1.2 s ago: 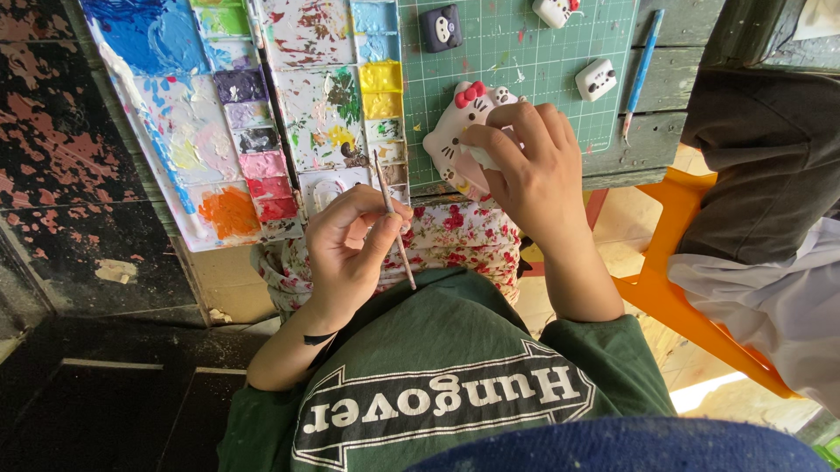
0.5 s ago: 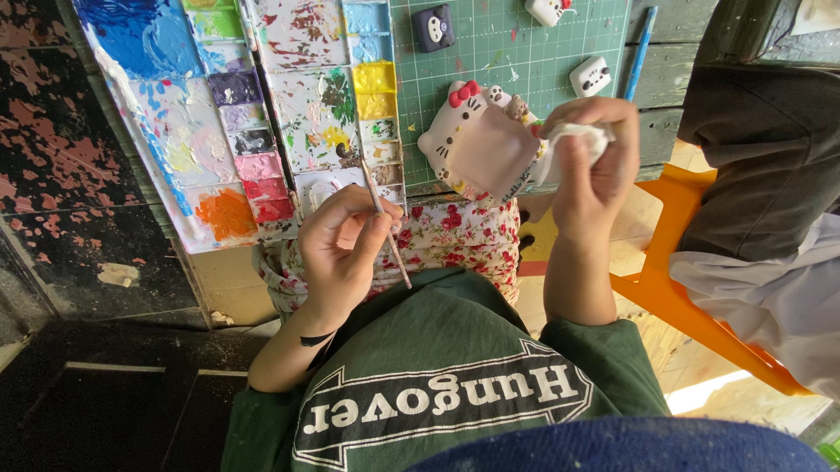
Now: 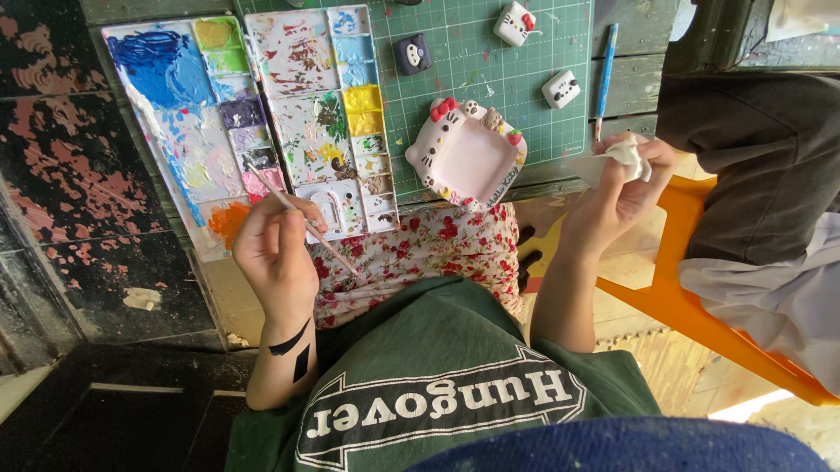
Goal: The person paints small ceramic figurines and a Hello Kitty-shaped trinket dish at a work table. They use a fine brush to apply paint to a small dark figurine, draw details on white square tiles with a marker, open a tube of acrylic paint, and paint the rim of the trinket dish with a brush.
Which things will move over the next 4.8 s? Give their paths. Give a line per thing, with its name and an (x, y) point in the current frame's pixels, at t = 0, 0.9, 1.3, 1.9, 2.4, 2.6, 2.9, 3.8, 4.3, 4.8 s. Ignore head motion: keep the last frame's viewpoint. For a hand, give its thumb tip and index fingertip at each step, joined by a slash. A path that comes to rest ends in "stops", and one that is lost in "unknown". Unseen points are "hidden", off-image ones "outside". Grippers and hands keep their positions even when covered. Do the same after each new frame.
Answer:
thin paintbrush: (301, 218) (298, 237) (297, 235) (296, 237) (183, 230) outside outside outside outside (2, 70)
crumpled white tissue: (617, 163) (461, 181) (457, 179) (494, 166) outside outside outside outside hidden hidden
left hand: (295, 214)/(302, 205) (283, 230)/(291, 220) (285, 230)/(293, 220) (281, 231)/(289, 221) (152, 220)/(171, 214) outside/(26, 73) outside outside outside outside/(57, 102)
right hand: (610, 156)/(639, 148) (466, 187)/(449, 165) (457, 188)/(441, 162) (483, 181)/(464, 157) outside outside outside outside outside (454, 179)/(478, 168)

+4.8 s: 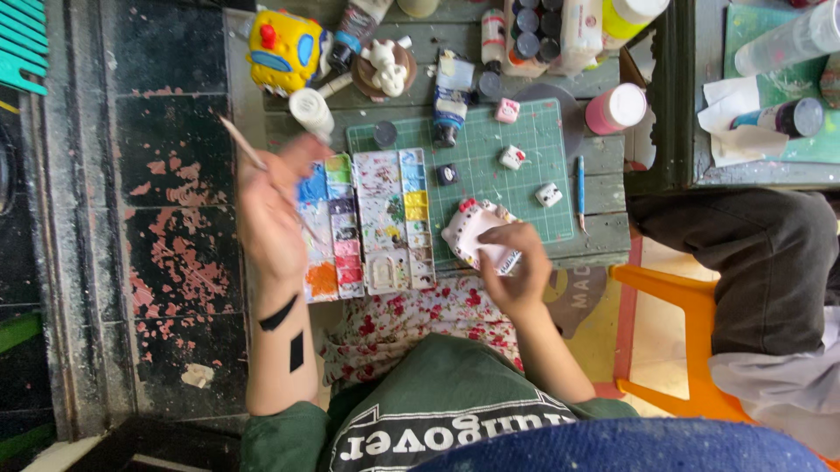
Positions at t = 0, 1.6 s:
thin paintbrush: (269, 177) (580, 223)
right hand: (478, 243)/(493, 234) (576, 228)/(584, 225)

